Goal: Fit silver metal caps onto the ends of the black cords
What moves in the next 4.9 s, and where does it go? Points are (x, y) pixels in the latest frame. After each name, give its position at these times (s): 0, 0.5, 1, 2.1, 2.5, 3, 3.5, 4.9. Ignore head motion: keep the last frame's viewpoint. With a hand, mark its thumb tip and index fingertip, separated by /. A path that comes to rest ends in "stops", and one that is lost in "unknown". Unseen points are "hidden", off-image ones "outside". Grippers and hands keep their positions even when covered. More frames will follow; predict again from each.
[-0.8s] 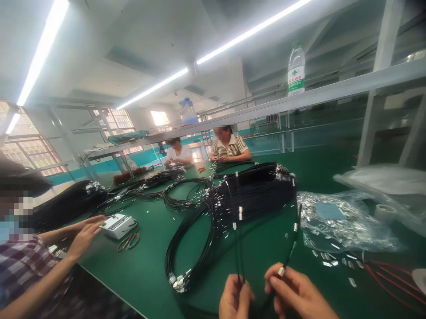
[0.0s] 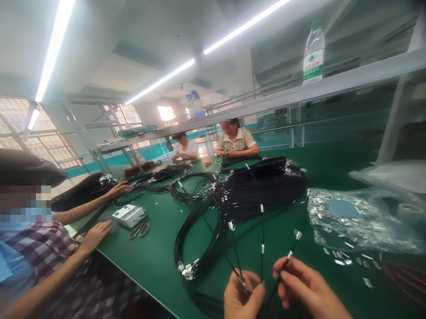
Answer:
bunch of black cords with silver caps: (256, 282) (248, 288) (260, 269) (255, 214) (213, 223) (181, 220) (186, 204) (213, 196)
left hand: (260, 285)/(249, 292) (269, 295)/(253, 300) unknown

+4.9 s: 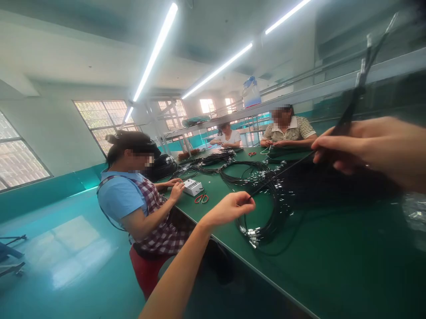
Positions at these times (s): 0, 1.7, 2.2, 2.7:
bunch of black cords with silver caps: (310, 158) (302, 153) stops
left hand: (256, 207)/(253, 209) (255, 226)/(254, 225) (253, 211)/(249, 214) (256, 218)/(249, 210)

